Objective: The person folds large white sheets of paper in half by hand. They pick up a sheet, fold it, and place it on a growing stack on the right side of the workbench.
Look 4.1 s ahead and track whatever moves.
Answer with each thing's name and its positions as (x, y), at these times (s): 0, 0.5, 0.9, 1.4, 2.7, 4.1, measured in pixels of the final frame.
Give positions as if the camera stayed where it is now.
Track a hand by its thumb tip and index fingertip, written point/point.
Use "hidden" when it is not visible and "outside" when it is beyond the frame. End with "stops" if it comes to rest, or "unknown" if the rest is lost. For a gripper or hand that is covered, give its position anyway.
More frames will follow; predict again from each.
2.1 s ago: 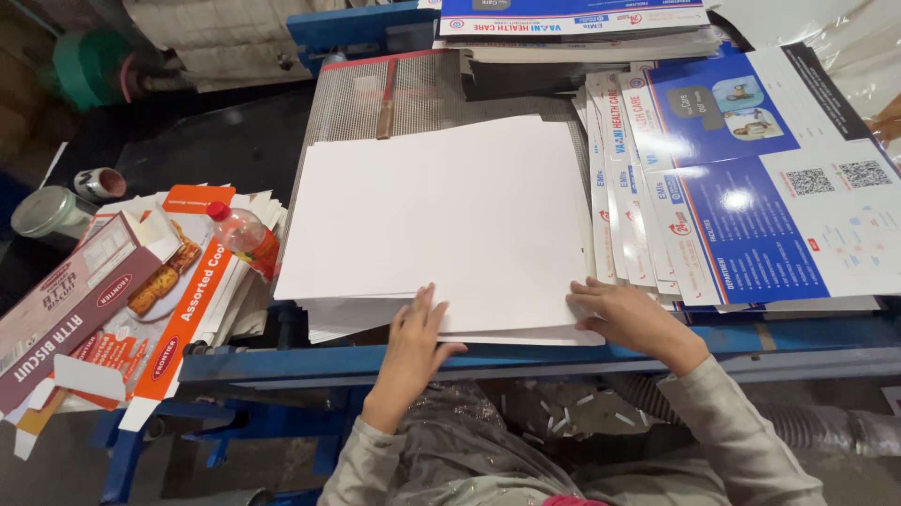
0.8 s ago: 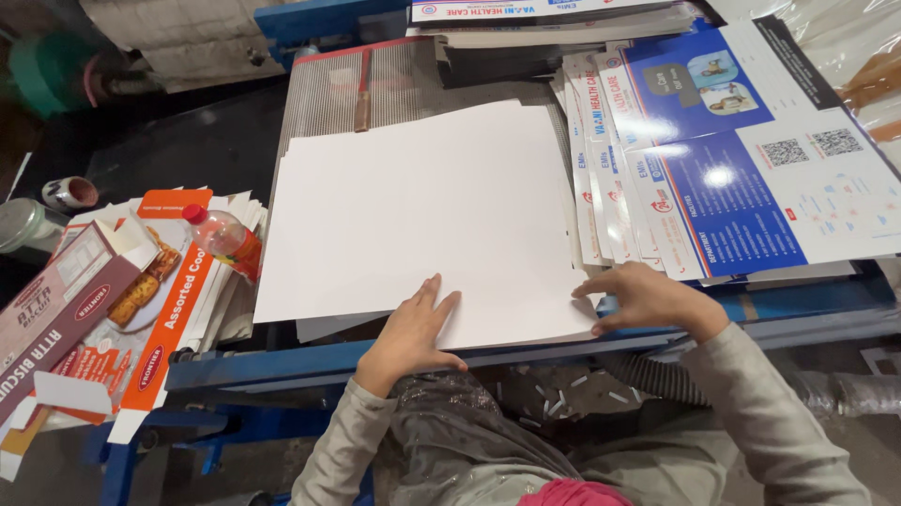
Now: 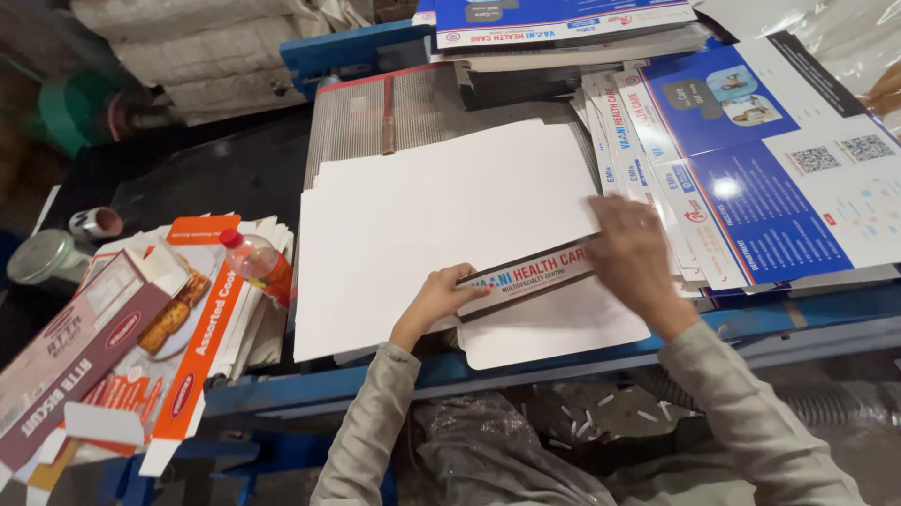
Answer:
white folder sheet with blue printed side: (448, 236) (446, 242) (439, 234) (439, 240) (449, 190) (432, 185)
left hand: (488, 290)/(478, 288) (512, 260)/(509, 230) (529, 272)/(509, 240) (561, 278)/(556, 235) (384, 284)/(375, 253) (433, 288)/(424, 288)
right hand: (587, 236)/(593, 208) (490, 287)/(490, 244) (544, 246)/(555, 213) (566, 241)/(572, 209) (456, 329)/(442, 324) (447, 288)/(448, 282)

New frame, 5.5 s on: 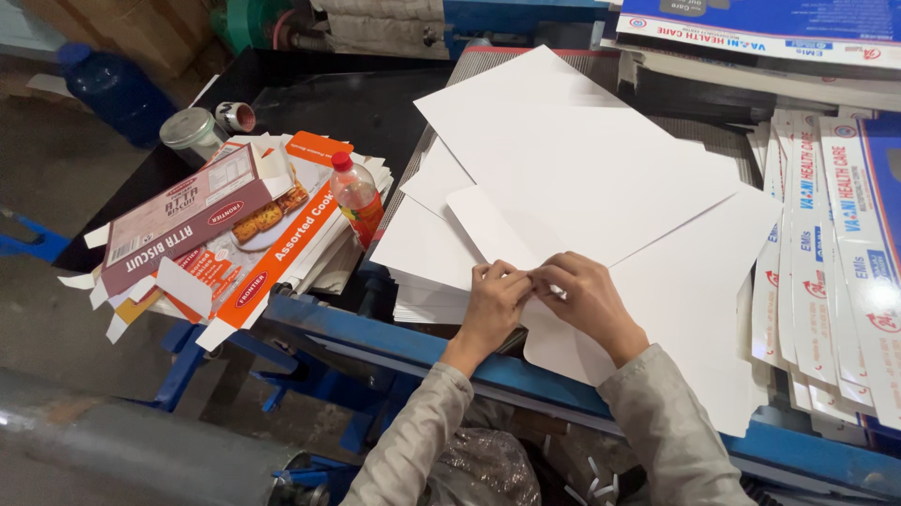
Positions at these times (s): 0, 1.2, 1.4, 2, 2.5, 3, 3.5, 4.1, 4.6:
white folder sheet with blue printed side: (566, 166) (566, 165) (566, 172) (571, 219) (561, 231) (572, 212) (573, 205) (569, 209) (614, 251)
left hand: (534, 290)/(534, 284) (530, 288)/(532, 280) (533, 289)/(532, 278) (601, 354)/(595, 349) (649, 376)/(640, 367) (581, 287)/(557, 226) (579, 271)/(584, 241) (573, 278)/(579, 248) (570, 282)/(574, 251)
right hand: (538, 285)/(534, 276) (535, 279)/(536, 273) (602, 269)/(607, 261) (626, 366)/(632, 348) (660, 368)/(666, 362) (686, 346)/(693, 342) (649, 323)/(653, 299) (638, 276)/(683, 235) (619, 450)/(636, 399)

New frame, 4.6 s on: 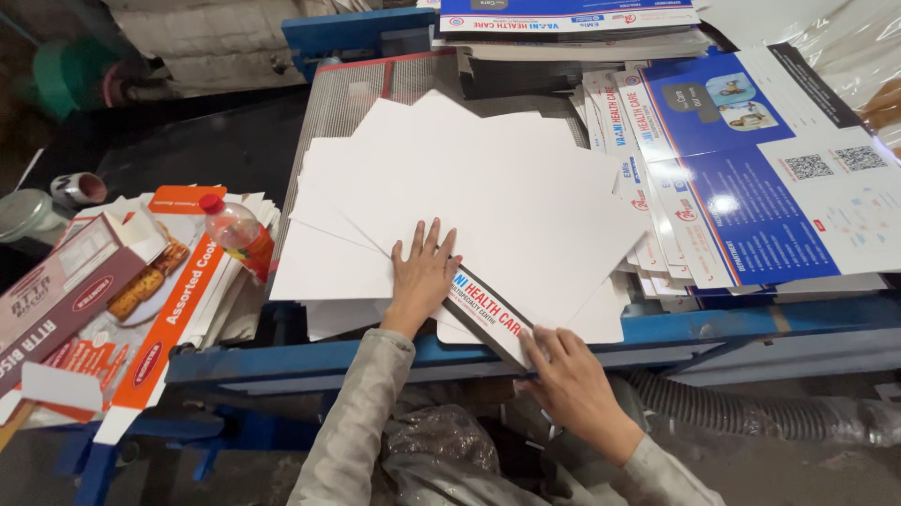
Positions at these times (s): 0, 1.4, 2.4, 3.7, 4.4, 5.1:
white folder sheet with blue printed side: (472, 218) (501, 281) (759, 177) (729, 167) stops
white folder sheet with blue printed side: (387, 260) (387, 260) (465, 237) (451, 212) (439, 214) (439, 216)
left hand: (457, 258)/(453, 230) (449, 307)/(453, 297) (427, 292)/(416, 283) (470, 259)/(448, 234) (497, 237)/(479, 212) (469, 235)/(451, 218)
right hand: (526, 382)/(525, 334) (631, 398)/(611, 375) (812, 251)/(827, 258) (578, 246)/(591, 245) (581, 258)/(566, 229) (574, 244)/(576, 205)

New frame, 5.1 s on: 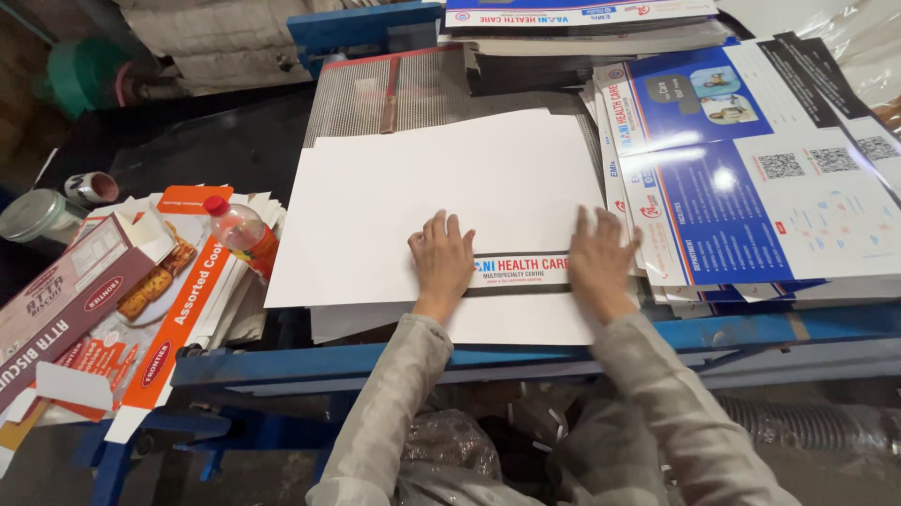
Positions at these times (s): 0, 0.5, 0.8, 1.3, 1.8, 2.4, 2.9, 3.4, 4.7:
white folder sheet with blue printed side: (443, 215) (471, 211) (505, 205) (481, 220) (466, 240) (426, 174) (427, 162) (436, 165) (415, 163)
left hand: (473, 234)/(455, 217) (462, 201)/(485, 212) (444, 206)/(441, 205) (481, 380)/(467, 347) (445, 399)/(455, 380) (419, 305)/(416, 283) (418, 294)/(393, 271) (428, 306)/(394, 262) (432, 275)/(426, 275)
right hand: (577, 245)/(580, 206) (615, 298)/(625, 279) (558, 329)/(521, 309) (490, 376)/(472, 364) (484, 392)/(465, 379) (429, 294)/(431, 286) (421, 286)/(431, 270) (435, 279)/(437, 271) (431, 267)/(424, 258)

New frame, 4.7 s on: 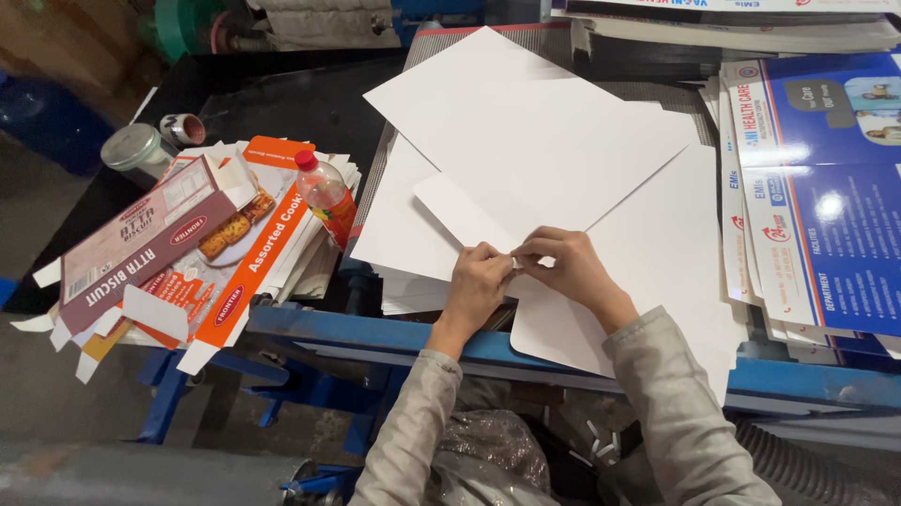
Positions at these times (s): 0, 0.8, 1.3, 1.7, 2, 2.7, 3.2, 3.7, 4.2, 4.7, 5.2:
white folder sheet with blue printed side: (518, 145) (519, 142) (524, 145) (529, 152) (526, 165) (523, 216) (510, 200) (520, 197) (513, 195) (568, 223) (614, 254)
left hand: (518, 271)/(512, 270) (518, 269)/(517, 264) (514, 268)/(517, 261) (525, 271)/(522, 263) (550, 293)/(541, 285) (650, 325)/(632, 318) (564, 260)/(571, 231) (564, 268)/(562, 225) (530, 258)/(532, 226) (526, 257)/(515, 224) (617, 373)/(622, 359)
right hand: (520, 262)/(515, 252) (520, 264)/(517, 250) (517, 268)/(519, 259) (623, 256)/(629, 251) outside (647, 322)/(649, 318) (655, 302)/(662, 306) (469, 269)/(481, 224) (583, 251)/(616, 203) (610, 380)/(643, 332) (632, 383)/(637, 372)

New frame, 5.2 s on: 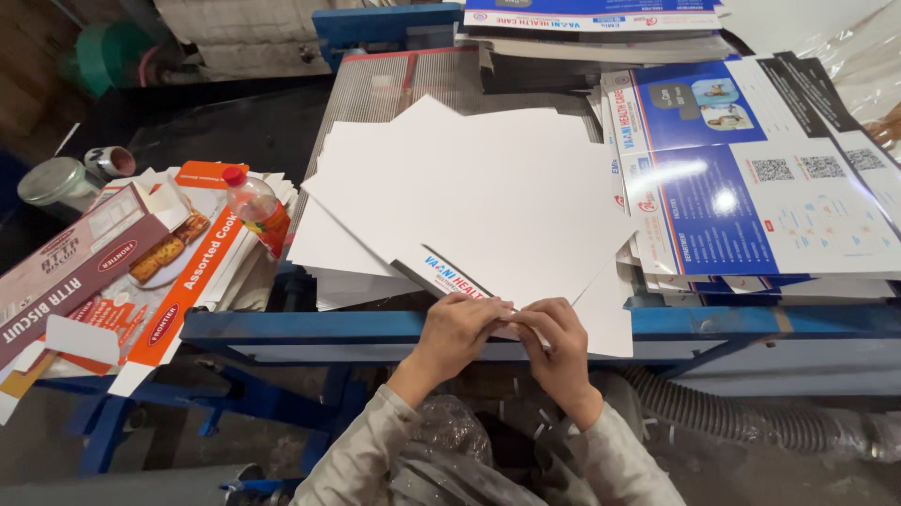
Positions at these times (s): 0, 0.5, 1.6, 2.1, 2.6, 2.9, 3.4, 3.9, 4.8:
white folder sheet with blue printed side: (465, 211) (471, 246) hidden (738, 157) stops
white folder sheet with blue printed side: (481, 223) (481, 223) (481, 223) (440, 207) (447, 205) (445, 208) (446, 195) (446, 196) (448, 203)
left hand: (505, 322)/(507, 310) (494, 329)/(496, 326) (429, 263)/(391, 226) (454, 318)/(437, 279) (475, 343)/(461, 275) (478, 338)/(463, 272) (470, 274)/(456, 265) (471, 263)/(456, 234) (557, 251)/(550, 218)
right hand: (514, 326)/(515, 315) (546, 330)/(546, 334) unknown

